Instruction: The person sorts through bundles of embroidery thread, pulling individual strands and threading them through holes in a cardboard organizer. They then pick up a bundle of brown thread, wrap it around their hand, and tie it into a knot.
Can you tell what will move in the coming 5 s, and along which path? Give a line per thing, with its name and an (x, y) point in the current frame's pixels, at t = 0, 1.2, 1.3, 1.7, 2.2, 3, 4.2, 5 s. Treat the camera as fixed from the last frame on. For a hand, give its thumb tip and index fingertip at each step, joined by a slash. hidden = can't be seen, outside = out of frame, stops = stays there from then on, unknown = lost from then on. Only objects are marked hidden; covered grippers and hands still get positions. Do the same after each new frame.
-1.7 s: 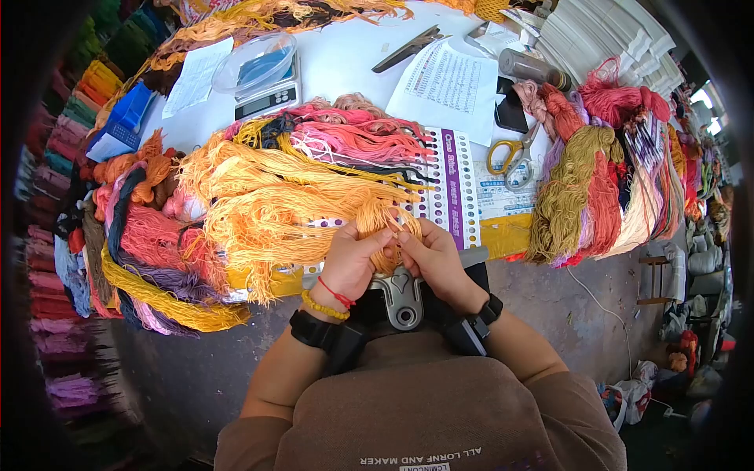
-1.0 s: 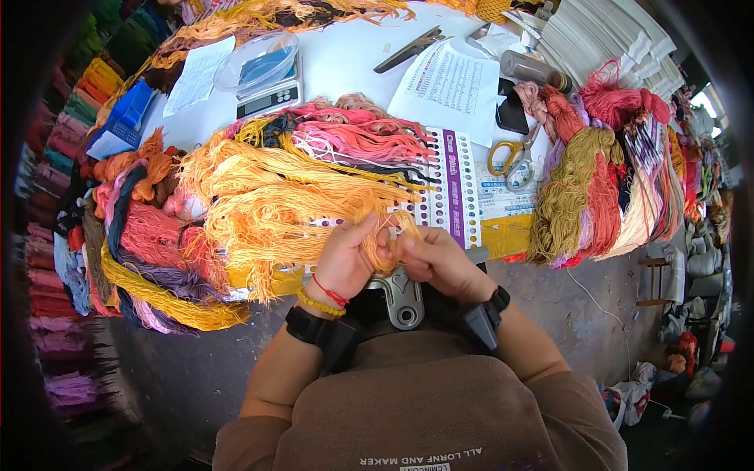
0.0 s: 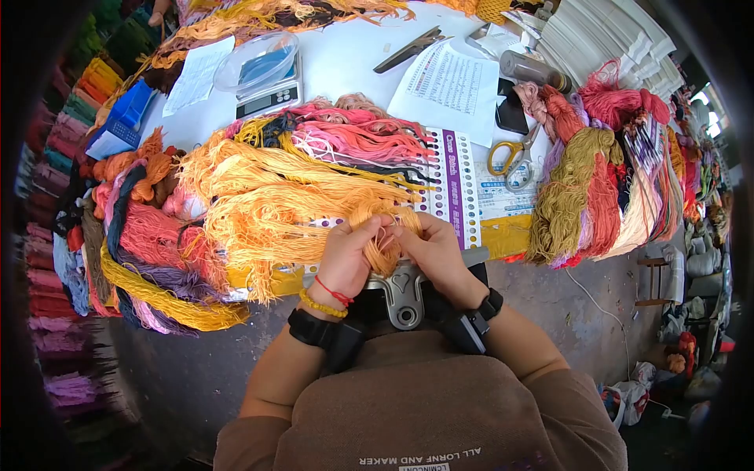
light orange thread bundle: (384, 238) (191, 206) (216, 191) (301, 177) (336, 197) (268, 203) (394, 185) (382, 169)
white and purple thread organizer card: (438, 194) (438, 194) (438, 194) (438, 194) (438, 194) (438, 194) (444, 200) (429, 210)
left hand: (373, 216)/(386, 215) (134, 180)/(136, 175) (242, 172)/(250, 164) (320, 191)/(308, 190) (380, 209)/(365, 231) (303, 175)/(312, 186) (435, 196)/(438, 196) (405, 187)/(403, 188)
right hand: (398, 231)/(394, 232) (653, 173)/(649, 170) (560, 169)/(557, 177) (454, 199)/(455, 202) (378, 207)/(380, 191) (483, 170)/(483, 175) (452, 207)/(455, 202) (448, 205)/(456, 195)

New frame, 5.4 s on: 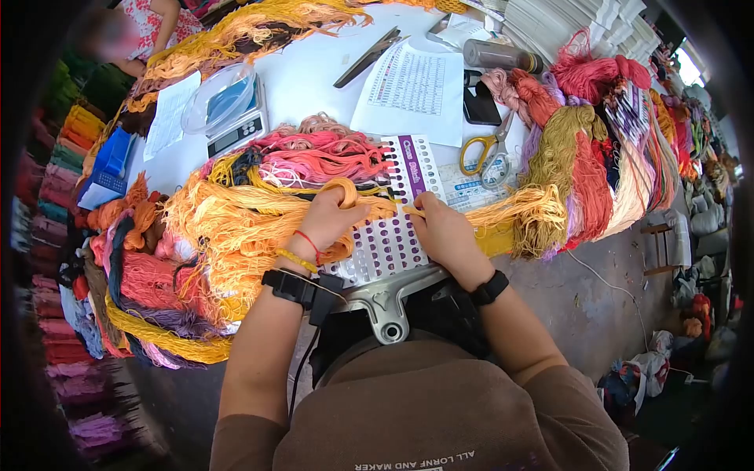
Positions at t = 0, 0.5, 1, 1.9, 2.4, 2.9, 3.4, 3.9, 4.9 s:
light orange thread bundle: (342, 194) (369, 207) (356, 211) (276, 258) (225, 252) (126, 262) (166, 346) (231, 427) (198, 340)
white and purple thread organizer card: (389, 230) (401, 229) (405, 227) (375, 229) (370, 234) (346, 236) stops
left hand: (363, 210)/(359, 205) (407, 203)/(409, 195) (389, 216)/(398, 207) (226, 234)/(235, 226) (168, 224)/(175, 221) unknown
right hand: (416, 217)/(424, 205) (427, 208)/(430, 214) (413, 204)/(410, 199) (408, 199)/(407, 196) (404, 215)/(412, 209) (358, 236)/(360, 227) unknown

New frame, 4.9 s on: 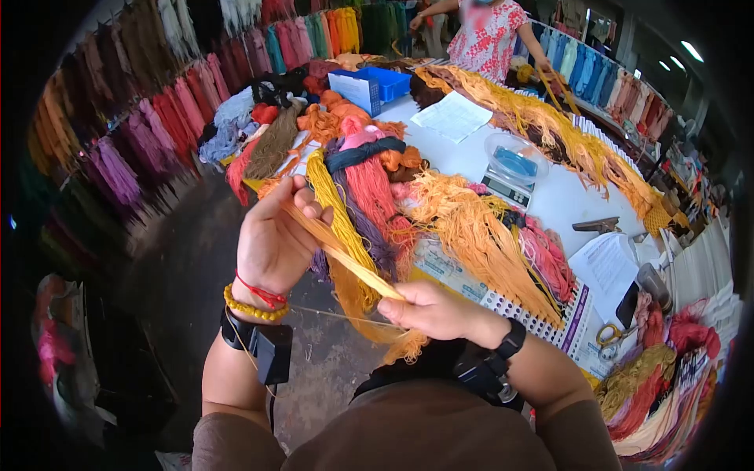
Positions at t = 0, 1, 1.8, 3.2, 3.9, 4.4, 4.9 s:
light orange thread bundle: (351, 265) (406, 290) (335, 284) (348, 199) (348, 199) (348, 138) (329, 156)
golden yellow thread skein: (336, 212) (336, 212) (336, 212) (333, 219) (343, 222) (319, 209) (338, 222)
left hand: (284, 179)/(300, 180) (403, 256)/(427, 279) (256, 216)/(255, 246) (327, 143)/(324, 132) (388, 192)/(393, 185) (363, 139)/(366, 129) (394, 199)/(395, 204)
right hand: (381, 305)/(397, 321) (438, 265)/(418, 262) (412, 302)/(423, 304) (497, 321)/(496, 317) (516, 331)/(515, 328) (567, 340)/(566, 339) (666, 350)/(663, 355)

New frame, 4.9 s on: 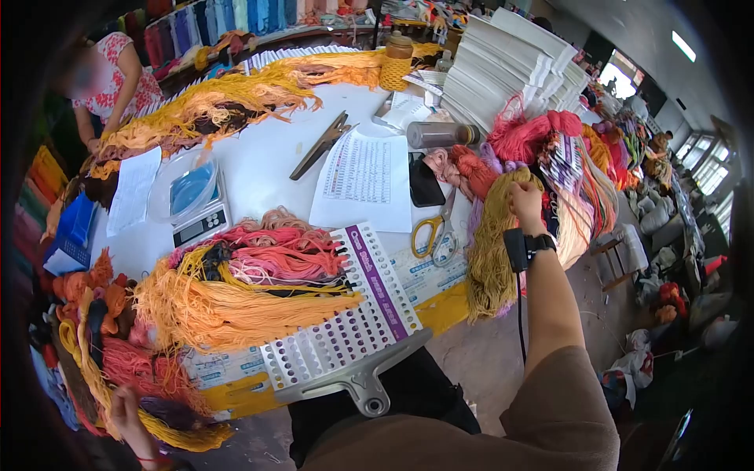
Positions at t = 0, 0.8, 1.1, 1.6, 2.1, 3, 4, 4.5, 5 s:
large silver bulldog clip: (359, 376) (359, 376) (356, 373) (375, 395) (389, 407) (321, 174) (275, 158) stops
left hand: (125, 390)/(131, 388) (285, 406)/(295, 409) (297, 409)/(307, 408) (282, 424)/(291, 420) (220, 377)/(228, 376) (211, 375)/(211, 375) (206, 366)/(207, 364) (368, 354)/(368, 338) (357, 345)/(358, 333)
right hand: (512, 182)/(512, 186) (426, 373)/(424, 369) (370, 402)/(375, 393) (393, 417)/(400, 415) (406, 426)/(418, 428) (324, 167)/(331, 184) (366, 275)/(358, 243) (381, 320)/(375, 276) (465, 216)/(463, 212)

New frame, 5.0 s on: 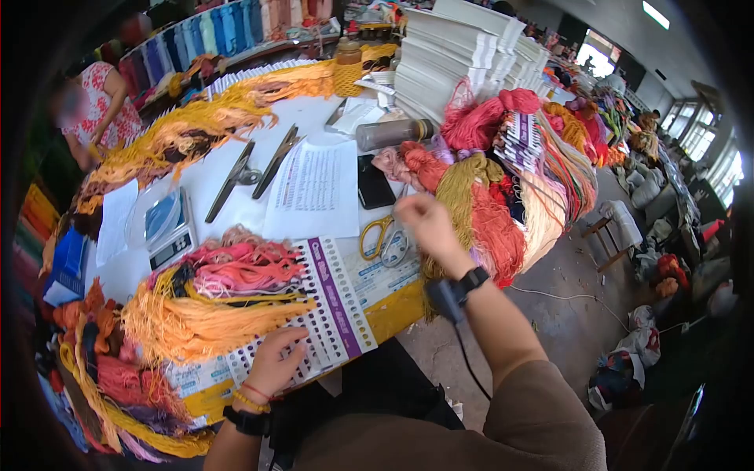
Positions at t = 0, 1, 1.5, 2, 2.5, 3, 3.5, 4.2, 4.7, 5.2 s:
white and purple thread organizer card: (304, 318) (259, 392) stops
small olive-brown thread bundle: (462, 194) (461, 196) (502, 169) (228, 333) (224, 397) (141, 454) (269, 389) (267, 401) (263, 356) (152, 417)
left hand: (302, 349)/(303, 338) (252, 350)/(258, 349) (251, 365)/(258, 365) (230, 392)/(232, 383) (226, 424)/(221, 412) (139, 465)/(135, 454) (258, 419)/(250, 402) (243, 417)/(250, 406) (250, 449)/(256, 436) outside
right hand: (401, 212)/(401, 209) (480, 173)/(482, 167) (534, 123)/(533, 113) (292, 442)/(282, 427) (244, 430)/(239, 410) (313, 420)/(305, 403) (264, 417)/(260, 407) (274, 401)/(282, 395) (258, 311)/(256, 333) (186, 359)/(189, 337)

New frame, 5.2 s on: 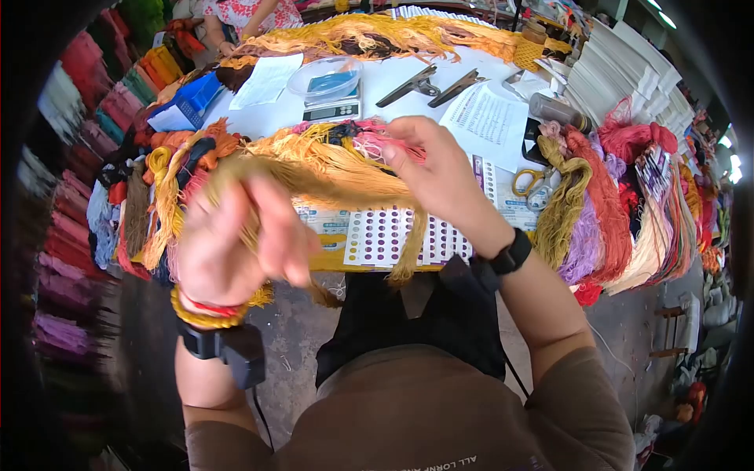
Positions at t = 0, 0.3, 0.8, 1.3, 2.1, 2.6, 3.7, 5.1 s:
small olive-brown thread bundle: (295, 183) (266, 174) (212, 136) (252, 211) (348, 249) (341, 232) (387, 238) (348, 232)
left hand: (226, 187)/(287, 222) (217, 56)/(286, 34) (124, 76)/(171, 42) (178, 151)/(211, 134) (348, 230)/(365, 223) (353, 226)/(363, 220) (398, 244)/(402, 253) (362, 231)/(375, 229)
right hand: (383, 149)/(390, 138) (280, 239)/(288, 245) (300, 176)/(310, 209) (302, 229)/(305, 237) (355, 241)/(356, 242) (354, 240)/(355, 243) (396, 213)/(397, 214) (372, 239)/(369, 240)

